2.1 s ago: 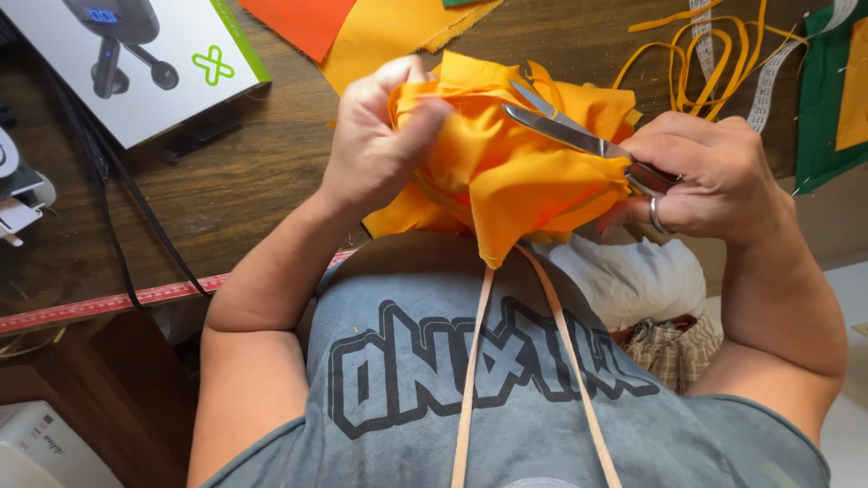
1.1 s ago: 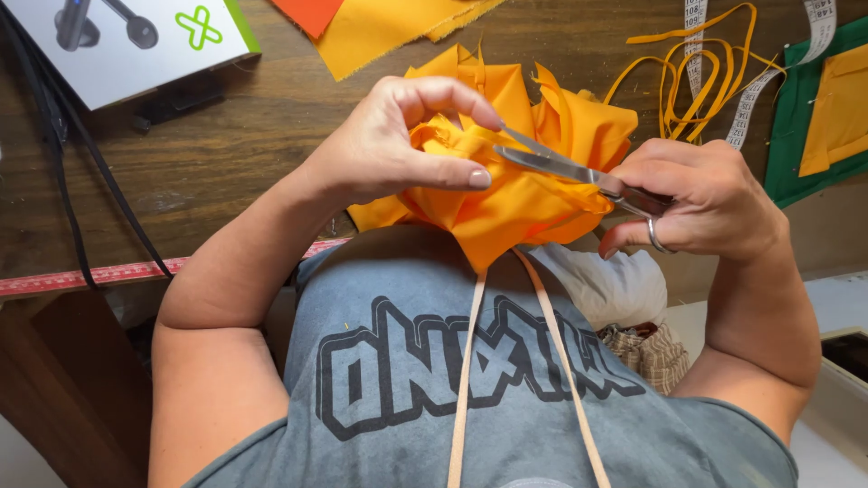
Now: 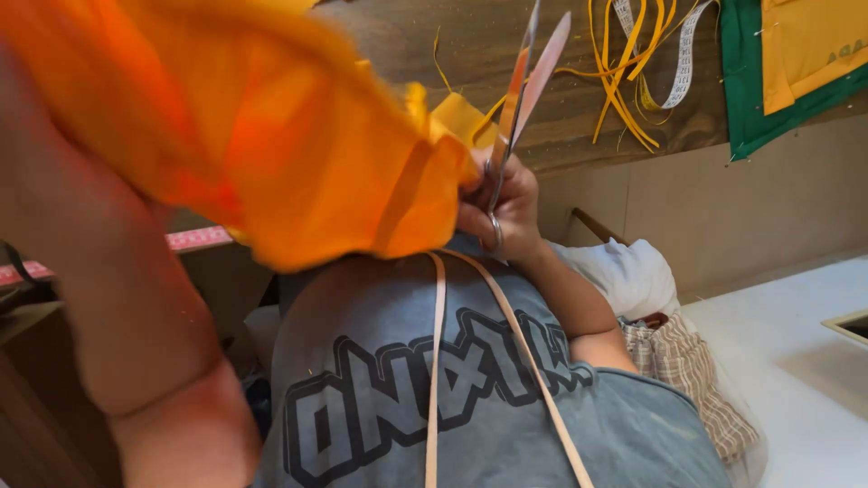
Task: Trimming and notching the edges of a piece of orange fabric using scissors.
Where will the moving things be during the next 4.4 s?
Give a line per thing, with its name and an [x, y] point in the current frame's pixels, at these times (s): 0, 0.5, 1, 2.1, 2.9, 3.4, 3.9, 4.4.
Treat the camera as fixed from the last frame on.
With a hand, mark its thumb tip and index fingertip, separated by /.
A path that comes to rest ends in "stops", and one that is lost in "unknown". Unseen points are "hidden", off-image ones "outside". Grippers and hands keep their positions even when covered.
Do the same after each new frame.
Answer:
orange fabric piece: [271, 136] [294, 114] [312, 98] [356, 104] [334, 109] [328, 109] stops
metal scissors: [505, 142] [585, 65] outside [535, 83] [562, 133] [542, 135] [540, 118] [530, 122]
right hand: [453, 209]/[463, 176] [556, 53]/[590, 30] outside [522, 162]/[552, 96] [568, 183]/[583, 125] [559, 174]/[564, 117] [554, 159]/[562, 106] [547, 159]/[556, 110]

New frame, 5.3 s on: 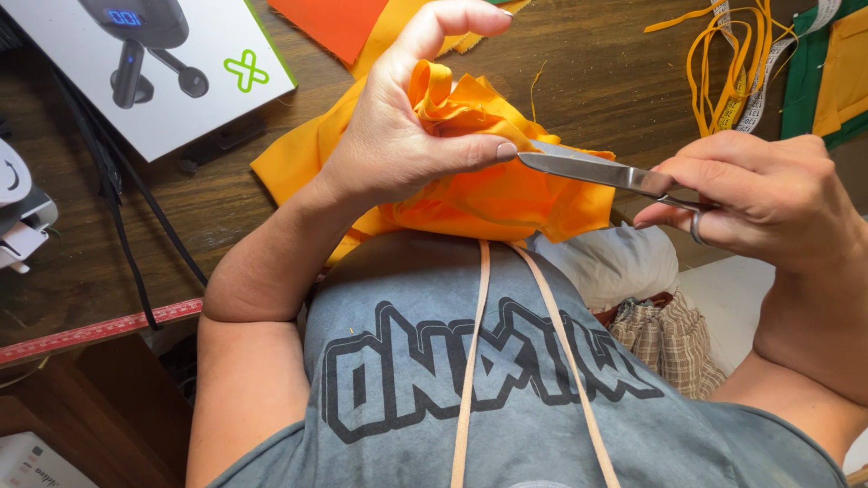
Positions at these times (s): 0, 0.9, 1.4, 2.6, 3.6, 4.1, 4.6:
metal scissors: [632, 178] [621, 180] [621, 179] [597, 192] [585, 164] [577, 172] [569, 176]
left hand: [515, 139]/[497, 24] [523, 144]/[504, 44] [525, 149]/[503, 45] [501, 161]/[509, 58] [475, 127]/[470, 120] [483, 140]/[480, 129] [483, 152]/[479, 150]
right hand: [662, 188]/[661, 188] [627, 225]/[646, 187] [634, 206]/[645, 188] [610, 274]/[620, 194] [596, 221]/[611, 167] [588, 243]/[599, 176] [581, 237]/[596, 181]

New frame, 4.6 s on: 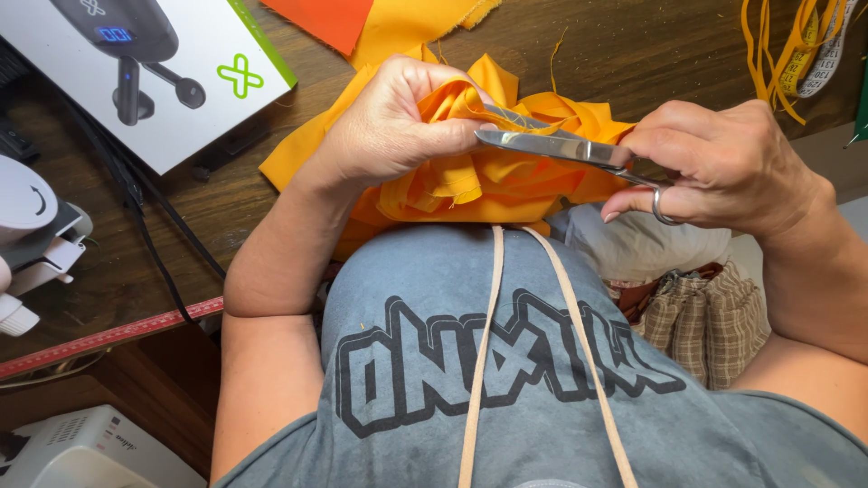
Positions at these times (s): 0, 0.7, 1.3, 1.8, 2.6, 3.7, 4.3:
orange fabric piece: [464, 165] [467, 170] [467, 171] [470, 177] [479, 161] stops
metal scissors: [591, 152] [577, 161] [572, 161] [575, 172] [605, 152] [581, 144] [569, 141]
left hand: [490, 133]/[486, 131] [500, 142]/[483, 144] [507, 143]/[492, 145] [489, 141]/[499, 131] [495, 118]/[477, 138] [521, 119]/[534, 123] [527, 126]/[534, 129]
right hand: [605, 219]/[622, 156] [586, 233]/[607, 163] [568, 231]/[601, 159] [571, 229]/[605, 166] [604, 191]/[630, 151] [576, 208]/[615, 146] [555, 225]/[603, 142]

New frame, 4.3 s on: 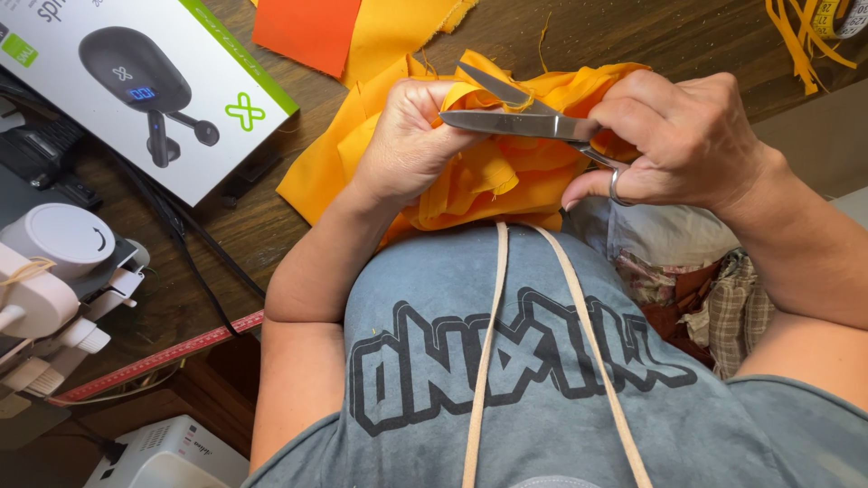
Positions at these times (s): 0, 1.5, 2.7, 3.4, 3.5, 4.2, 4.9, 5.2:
orange fabric piece: [468, 160] [464, 154] [474, 213] [481, 156] [476, 151] [458, 157] [466, 150] [463, 146]
metal scissors: [560, 127] [635, 68] [747, 35] [728, 42] [765, 19] [640, 18] [647, 75] [629, 70]
left hand: [500, 119]/[512, 121] [473, 156]/[480, 147] [326, 208]/[314, 187] [446, 128]/[449, 66] [439, 105]/[450, 72] [434, 81]/[421, 82] [451, 76]/[451, 79] [445, 75]/[447, 79]
right hand: [558, 213]/[594, 123] [608, 16]/outside [637, 149]/[681, 84] [632, 122]/[681, 80] [648, 83]/[717, 31] [555, 100]/[619, 43] [667, 173]/[659, 67] [668, 152]/[650, 55]

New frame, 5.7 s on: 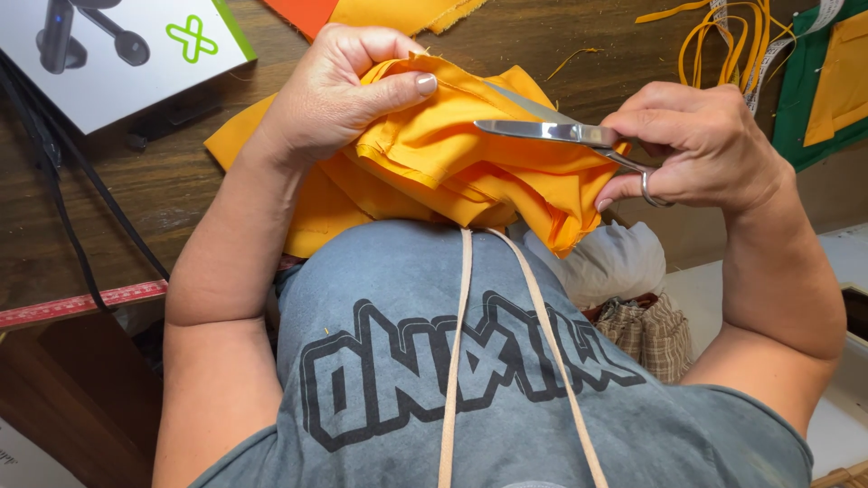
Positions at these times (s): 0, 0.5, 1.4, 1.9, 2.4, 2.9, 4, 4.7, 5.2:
orange fabric piece: [437, 156] [436, 162] [432, 164] [433, 166] [436, 165] [441, 166] [447, 163] [457, 153] [450, 174]
metal scissors: [583, 134] [585, 140] [582, 141] [564, 141] [566, 137] [550, 135] [562, 142] [590, 117] [660, 149]
left hand: [437, 82]/[432, 87] [454, 96]/[447, 99] [459, 100]/[452, 102] [467, 121]/[464, 116] [454, 112]/[468, 106] [474, 121]/[487, 111] [512, 147]/[518, 141] [514, 244]/[504, 242] [452, 189]/[408, 147]
right hand: [601, 211]/[606, 137] [601, 240]/[599, 139] [588, 223]/[601, 147] [572, 222]/[585, 147] [573, 220]/[589, 144] [561, 224]/[577, 141] [562, 235]/[586, 149] [581, 114]/[552, 68] [662, 133]/[663, 143]

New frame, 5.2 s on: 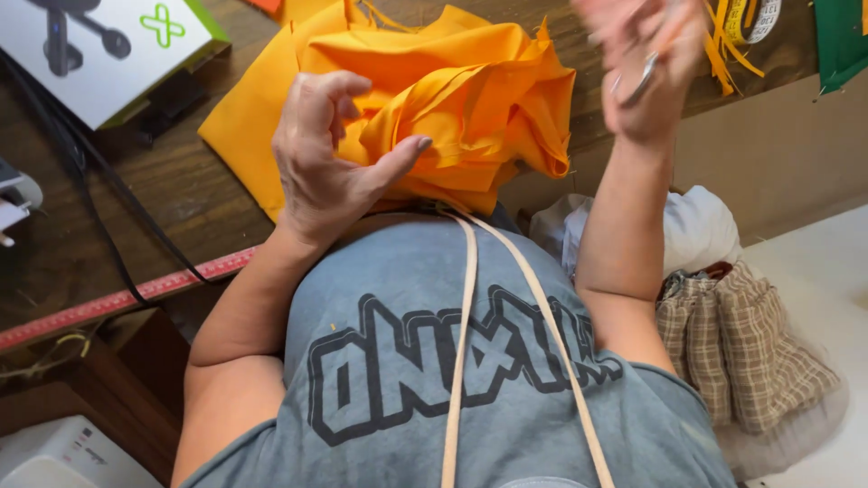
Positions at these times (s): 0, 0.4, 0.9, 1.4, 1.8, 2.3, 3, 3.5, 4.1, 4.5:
orange fabric piece: [414, 115] [391, 131] [390, 156] [399, 135] [378, 134] [379, 116] [383, 109] stops
metal scissors: [651, 57] [481, 48] [577, 38] [605, 34] [564, 24] [546, 2] [548, 66] [536, 74] [541, 73] [543, 76]
left hand: [422, 132]/[364, 91] [364, 152]/[372, 150] [368, 142]/[372, 77] [422, 64]/[415, 61] [417, 91]/[420, 67] [416, 19]/[412, 15] [434, 42]/[418, 36] [438, 49]/[408, 46] stops
right hand: [646, 35]/[655, 51] [449, 108]/[476, 78] [518, 126]/[549, 73] [510, 131]/[559, 91] [485, 98]/[527, 73] [457, 68]/[501, 51] [571, 165]/[557, 61] [574, 176]/[546, 74] [561, 172]/[558, 83] [555, 164]/[561, 91]

